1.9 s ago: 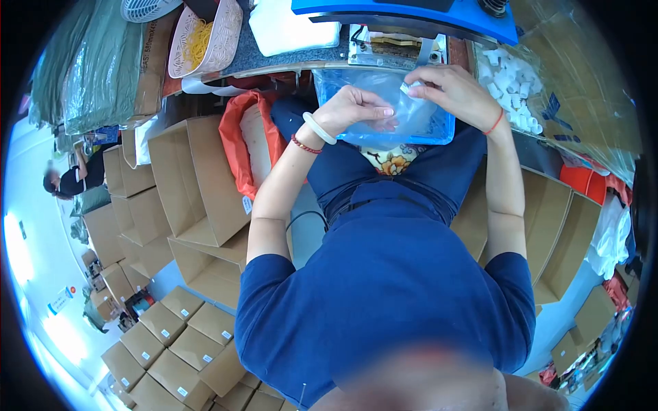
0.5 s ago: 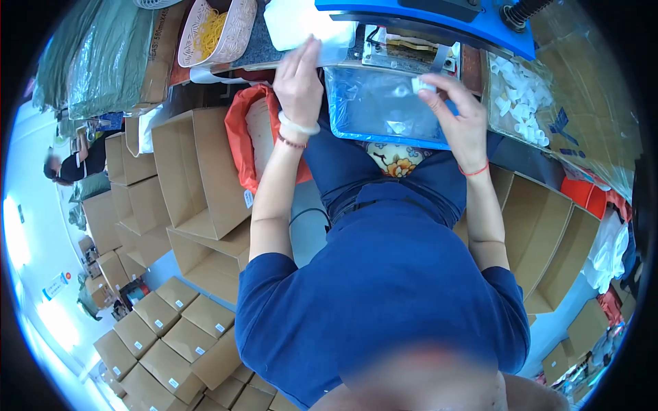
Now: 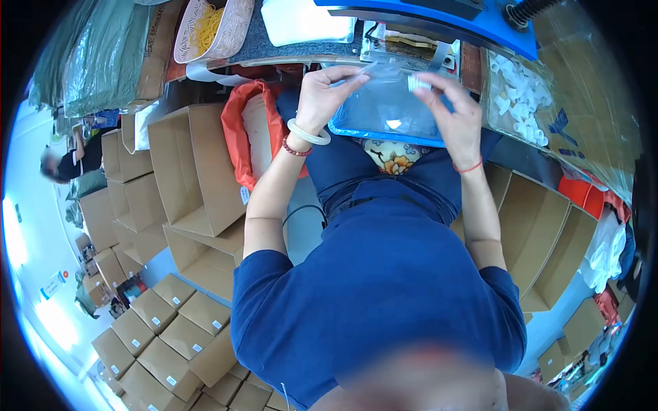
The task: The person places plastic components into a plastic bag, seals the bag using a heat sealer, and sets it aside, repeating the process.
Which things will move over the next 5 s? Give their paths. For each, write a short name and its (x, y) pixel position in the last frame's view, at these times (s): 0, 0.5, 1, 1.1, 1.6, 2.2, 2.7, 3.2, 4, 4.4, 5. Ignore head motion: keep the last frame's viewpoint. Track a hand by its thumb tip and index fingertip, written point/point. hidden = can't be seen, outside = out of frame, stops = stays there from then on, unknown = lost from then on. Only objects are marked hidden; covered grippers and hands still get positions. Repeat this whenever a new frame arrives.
clear plastic bag: (372, 82) (411, 114) (412, 80) (411, 82) (411, 82) hidden hidden hidden hidden hidden hidden
clear plastic bag: hidden hidden hidden hidden (338, 58) (419, 101) (413, 85) (413, 85) hidden hidden hidden
small white plastic component: hidden hidden hidden hidden (421, 95) (428, 64) hidden hidden hidden hidden hidden
clear plastic bag: hidden hidden hidden hidden hidden hidden hidden (370, 76) (413, 86) (411, 84) hidden
clear plastic bag: hidden hidden hidden hidden hidden hidden hidden hidden hidden (319, 52) (393, 102)
small white plastic component: hidden hidden hidden hidden hidden hidden hidden hidden hidden (523, 100) (415, 83)
left hand: (363, 80)/(362, 73) (400, 111)/(407, 112) (404, 74)/(406, 74) (359, 42)/(356, 41) (339, 69)/(335, 61) (398, 89)/(406, 91) (339, 31)/(325, 13) (357, 80)/(354, 74) (402, 66)/(408, 67) (335, 66)/(333, 49) (384, 92)/(386, 86)
right hand: (418, 93)/(420, 78) (420, 93)/(416, 80) (495, 74)/(497, 66) (501, 72)/(506, 60) (425, 102)/(427, 89) (440, 75)/(439, 60) (505, 86)/(508, 77) (421, 96)/(423, 80) (506, 95)/(510, 89) (515, 92)/(526, 88) (420, 96)/(420, 75)

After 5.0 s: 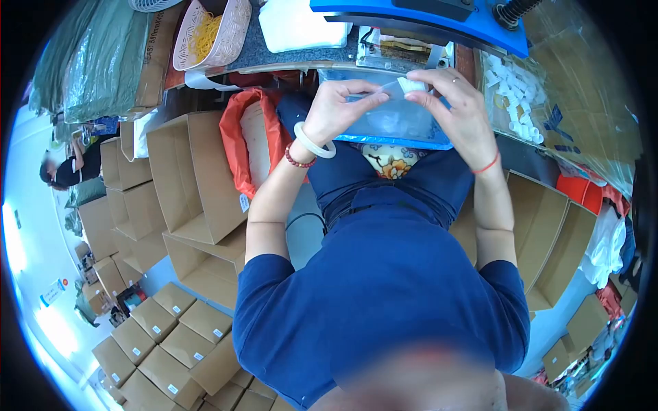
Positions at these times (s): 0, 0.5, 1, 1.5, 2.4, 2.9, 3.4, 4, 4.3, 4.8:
clear plastic bag: (389, 105) (410, 86) (409, 88) hidden hidden hidden hidden hidden hidden hidden
clear plastic bag: hidden hidden (311, 60) (392, 106) (407, 86) (407, 86) hidden hidden hidden hidden
small white plastic component: hidden hidden (503, 82) (409, 82) (409, 56) (409, 45) hidden hidden hidden hidden
clear plastic bag: hidden hidden hidden hidden hidden (325, 59) (350, 75) (405, 116) (409, 83) (396, 87)
small white plastic component: hidden hidden hidden hidden hidden (496, 90) (409, 107) (418, 88) hidden hidden
left hand: (380, 96)/(382, 89) (401, 60)/(411, 62) (322, 71)/(322, 59) (378, 102)/(378, 95) (333, 39)/(320, 22) (320, 66)/(328, 51) (342, 82)/(341, 73) (397, 114)/(402, 115) (403, 63)/(411, 67) (318, 96)/(316, 88)
right hand: (415, 97)/(414, 77) (494, 81)/(493, 70) (503, 88)/(508, 78) (420, 87)/(422, 70) (488, 83)/(491, 72) (489, 88)/(494, 82) (417, 110)/(416, 99) (416, 99)/(413, 88) (462, 84)/(465, 74) (491, 75)/(490, 63)

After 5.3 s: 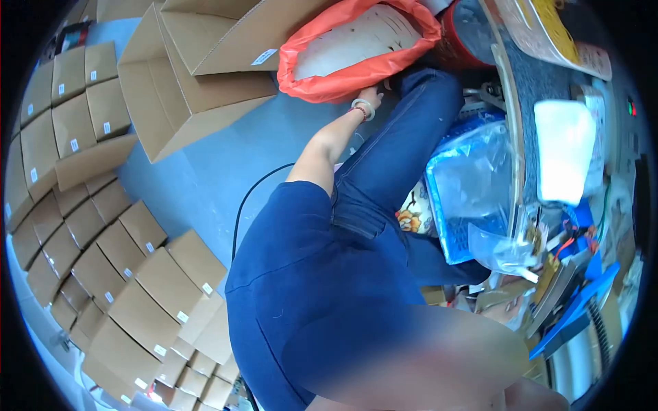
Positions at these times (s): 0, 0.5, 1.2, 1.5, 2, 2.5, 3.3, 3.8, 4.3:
left hand: (383, 95)/(377, 86) (387, 91)/(389, 86) (408, 95)/(409, 89) (412, 101)/(414, 96) (410, 90)/(411, 85) (399, 104)/(399, 99) (393, 76)/(393, 71) (380, 96)/(387, 90) (499, 169)/(507, 174)
right hand: (514, 299)/(522, 296) (516, 296)/(522, 295) (513, 301)/(520, 301) (513, 303)/(521, 302) (509, 307)/(516, 307) (515, 294)/(526, 296) (521, 302)/(521, 295) (510, 302)/(520, 299) (510, 320)/(516, 319)

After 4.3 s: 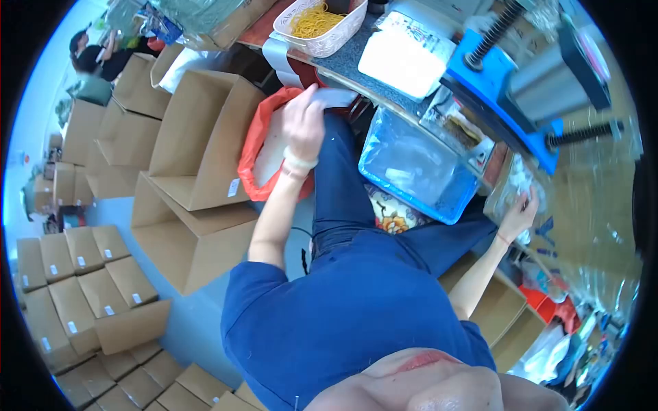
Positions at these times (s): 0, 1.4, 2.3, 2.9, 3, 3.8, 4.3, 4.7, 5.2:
clear plastic bag: (331, 98) (395, 119) (413, 114) (430, 180) (434, 188) (447, 163) (447, 163) hidden hidden
small white plastic component: hidden (445, 189) (444, 184) (466, 175) (465, 175) hidden hidden hidden hidden
clear plastic bag: hidden hidden hidden hidden hidden hidden (397, 72) (397, 108) (436, 154)
small white plastic component: hidden hidden hidden hidden hidden hidden hidden (518, 183) (478, 160)
left hand: (320, 105)/(321, 101) (398, 122)/(402, 115) (406, 117)/(409, 109) (434, 179)/(435, 177) (437, 183)/(439, 186) (427, 108)/(424, 99) (395, 77)/(383, 50) (399, 119)/(408, 107) (431, 147)/(431, 141)
right hand: (525, 193)/(532, 187) (441, 196)/(446, 184) (442, 191)/(448, 180) (470, 179)/(473, 166) (467, 182)/(467, 169) (514, 178)/(519, 169) (513, 175)/(520, 170) (515, 182)/(522, 177) (476, 168)/(483, 156)

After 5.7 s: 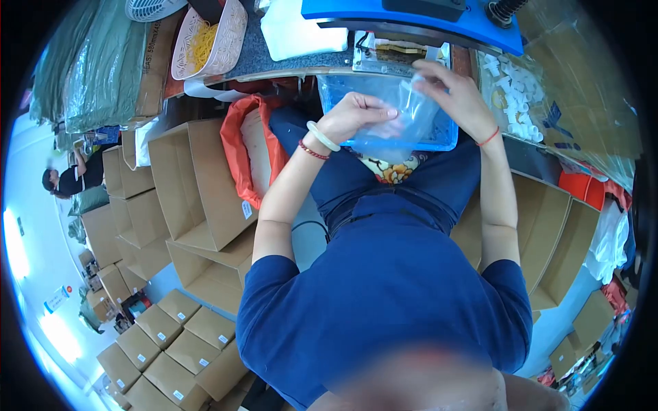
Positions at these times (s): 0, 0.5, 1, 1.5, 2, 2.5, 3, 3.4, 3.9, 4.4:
clear plastic bag: (401, 118) (402, 88) (402, 88) hidden hidden hidden hidden hidden hidden hidden
clear plastic bag: hidden hidden (311, 71) (388, 124) (402, 95) (401, 93) hidden hidden hidden hidden
small white plastic component: hidden hidden (443, 98) (407, 101) hidden hidden hidden hidden hidden hidden
clear plastic bag: hidden hidden hidden hidden hidden (318, 72) (389, 124) (404, 94) (402, 89) hidden
small white plastic component: hidden hidden hidden hidden hidden (443, 96) (407, 101) hidden hidden hidden
clear plastic bag: hidden hidden hidden hidden hidden hidden hidden hidden (313, 68) (389, 118)
small white plastic component: hidden hidden hidden hidden hidden hidden hidden hidden (469, 84) (409, 98)
left hand: (393, 115)/(400, 116) (379, 76)/(381, 80) (328, 82)/(325, 76) (384, 121)/(389, 118) (390, 75)/(395, 75) (324, 81)/(324, 73) (382, 122)/(387, 120) (397, 74)/(405, 72) (319, 78)/(321, 70) (378, 115)/(379, 110)
right hand: (420, 86)/(419, 75) (491, 81)/(494, 68) (446, 105)/(447, 92) (414, 103)/(411, 89) (494, 91)/(496, 82) (444, 104)/(445, 89) (410, 109)/(408, 93) (488, 73)/(491, 64) (468, 92)/(471, 77) (412, 105)/(413, 89)

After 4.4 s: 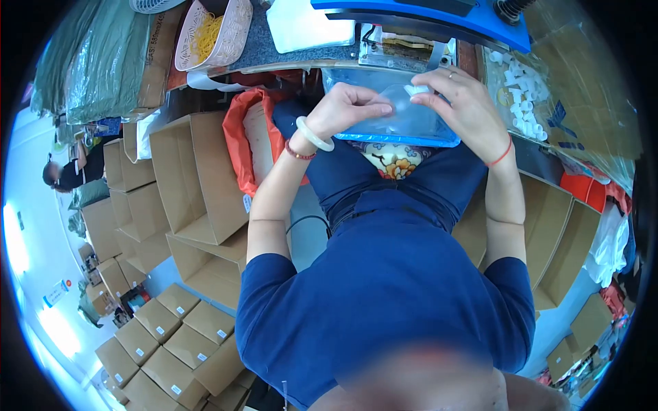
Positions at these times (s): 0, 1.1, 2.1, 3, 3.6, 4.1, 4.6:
clear plastic bag: (396, 111) (415, 79) hidden hidden hidden hidden hidden
clear plastic bag: hidden (358, 71) (411, 84) hidden hidden hidden hidden
clear plastic bag: hidden hidden hidden (401, 116) (413, 83) (413, 83) hidden
clear plastic bag: hidden hidden hidden hidden hidden (355, 67) (399, 101)
small white plastic component: hidden hidden hidden hidden hidden (435, 96) (420, 77)
left hand: (384, 107)/(385, 103) (349, 83)/(347, 77) (347, 42)/(329, 26) (396, 114)/(399, 113) (352, 42)/(340, 34) (347, 79)/(344, 71) (387, 97)/(388, 91)
right hand: (420, 98)/(421, 82) (428, 99)/(429, 84) (494, 68)/(503, 60) (425, 95)/(423, 80) (499, 87)/(505, 77) (433, 104)/(434, 88) (425, 81)/(429, 64)

